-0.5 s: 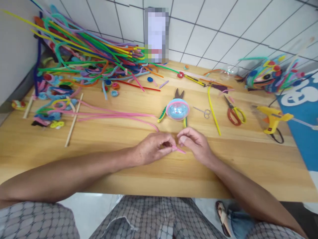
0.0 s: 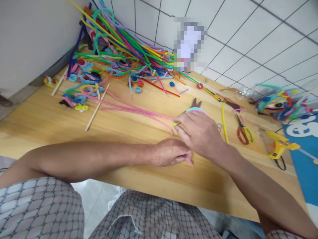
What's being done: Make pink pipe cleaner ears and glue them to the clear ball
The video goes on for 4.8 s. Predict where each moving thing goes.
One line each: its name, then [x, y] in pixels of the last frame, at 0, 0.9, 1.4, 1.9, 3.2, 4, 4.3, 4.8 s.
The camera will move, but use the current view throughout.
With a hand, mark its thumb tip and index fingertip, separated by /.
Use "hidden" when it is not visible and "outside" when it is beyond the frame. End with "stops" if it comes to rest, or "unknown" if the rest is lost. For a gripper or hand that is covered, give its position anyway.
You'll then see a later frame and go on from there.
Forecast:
folded pink pipe cleaner ear: [189, 161] [190, 159] [192, 144] [190, 145] [190, 144] [189, 139] stops
long pink pipe cleaner: [141, 110] [200, 53] [269, 125] [235, 131] [224, 133] stops
yellow hot glue gun: [280, 144] [280, 144] [280, 144] [280, 144] [291, 134] [221, 129] [219, 130] [218, 130]
left hand: [189, 159]/[187, 163] [187, 159]/[186, 160] [193, 145]/[187, 141] [187, 144]/[187, 145] [185, 141]/[186, 142] [185, 138]/[186, 139] stops
right hand: [176, 125]/[174, 126] [242, 92]/[234, 83] [263, 153]/[279, 130] [218, 138]/[205, 135] [277, 131]/[275, 137] [212, 135]/[215, 134] stops

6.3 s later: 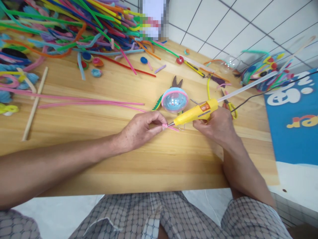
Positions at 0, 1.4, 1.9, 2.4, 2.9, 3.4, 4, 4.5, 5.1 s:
folded pink pipe cleaner ear: [168, 127] [168, 128] [169, 130] [171, 130] [171, 129] [173, 131] [173, 134] stops
long pink pipe cleaner: [202, 115] [202, 115] [202, 115] [202, 115] [199, 116] [199, 120] stops
yellow hot glue gun: [198, 112] [298, 106] [260, 114] [263, 116] stops
left hand: [165, 126]/[165, 127] [166, 128]/[165, 128] [166, 130]/[166, 129] [166, 129]/[166, 129] [167, 129]/[168, 127] [168, 132]/[169, 130] [171, 134]/[170, 133] [171, 134]/[172, 133] [171, 136]/[174, 134]
right hand: [197, 119]/[203, 119] [272, 106]/[275, 107] [251, 120]/[258, 123] [173, 126]/[171, 128] [176, 123]/[175, 122] [174, 129]/[175, 129] [174, 131]/[174, 131] stops

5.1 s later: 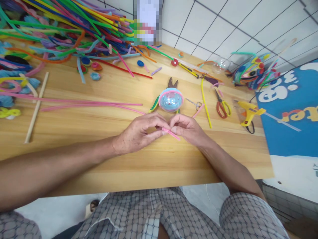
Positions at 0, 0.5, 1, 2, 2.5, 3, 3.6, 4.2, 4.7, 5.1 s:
folded pink pipe cleaner ear: [170, 132] [169, 132] [169, 132] [167, 117] [168, 117] [167, 116] [167, 117] [169, 120] stops
left hand: [168, 133]/[171, 131] [168, 133]/[171, 133] [167, 132]/[170, 132] [167, 118]/[163, 118] [167, 119]/[163, 120] [167, 119]/[163, 119] [167, 120]/[162, 119] [168, 122]/[163, 121] [169, 123]/[164, 123] [168, 123]/[164, 124]
right hand: [170, 130]/[170, 129] [169, 129]/[170, 129] [170, 128]/[169, 128] [165, 122]/[167, 122] [165, 122]/[167, 122] [165, 120]/[168, 122] [165, 122]/[168, 124] [167, 122]/[170, 126] [168, 123]/[168, 126] [167, 123]/[168, 124]

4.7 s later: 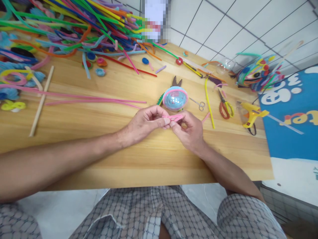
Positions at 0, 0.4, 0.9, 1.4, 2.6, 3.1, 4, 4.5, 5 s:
left hand: [174, 121]/[168, 121] [173, 121]/[168, 122] [175, 123]/[167, 125] [175, 127]/[167, 126] [175, 128]/[167, 126] [172, 116]/[167, 117] [175, 121]/[170, 119] [175, 120]/[168, 120] [175, 118]/[167, 118]
right hand: [172, 121]/[172, 124] [171, 121]/[172, 122] [170, 125]/[169, 119] [171, 127]/[168, 123] [171, 127]/[167, 124] [172, 122]/[174, 123] [172, 121]/[176, 127] [174, 121]/[177, 125] [175, 120]/[178, 120]

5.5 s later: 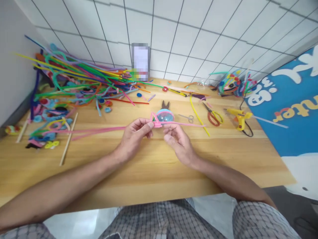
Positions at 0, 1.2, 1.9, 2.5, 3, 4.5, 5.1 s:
folded pink pipe cleaner ear: [156, 121] [175, 94] [177, 104] [175, 101] [174, 103] [176, 102] [178, 112]
long pink pipe cleaner: [182, 124] [218, 81] [155, 77] [144, 70] [148, 75] [140, 66] [165, 51]
left hand: [156, 124]/[152, 126] [181, 97]/[173, 104] [187, 103]/[178, 106] [179, 101]/[173, 105] [174, 98]/[170, 108] [177, 103]/[172, 107] [177, 111]/[175, 115]
right hand: [163, 135]/[164, 128] [182, 95]/[180, 102] [181, 101]/[175, 100] [179, 102]/[176, 97] [175, 103]/[176, 100] [175, 104]/[176, 99] [176, 109]/[174, 105]

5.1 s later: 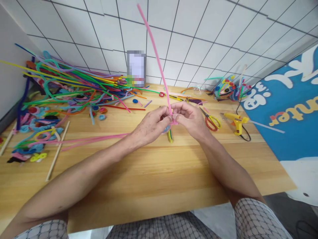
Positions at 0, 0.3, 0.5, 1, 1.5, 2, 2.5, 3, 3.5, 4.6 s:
folded pink pipe cleaner ear: [173, 119] [176, 122] [176, 122] [171, 118] [170, 120] [177, 122] [175, 123] [172, 119] [169, 107] [172, 108]
long pink pipe cleaner: [158, 60] [175, 62] [205, 57] [167, 102] [173, 119] [174, 75] [191, 51] [237, 115] [185, 141] [195, 151]
left hand: [172, 119]/[170, 122] [173, 121]/[169, 125] [173, 121]/[171, 125] [170, 116]/[166, 120] [174, 117]/[169, 121] [174, 118]/[172, 123] [173, 119]/[170, 123] [170, 116]/[167, 121] [167, 107]/[167, 113] [170, 107]/[170, 112]
right hand: [171, 116]/[170, 113] [172, 114]/[173, 113] [171, 112]/[177, 113] [177, 116]/[172, 112] [173, 119]/[171, 120] [175, 116]/[172, 110] [172, 118]/[174, 113] [172, 113]/[173, 113] [174, 115]/[172, 115] [170, 116]/[170, 114]

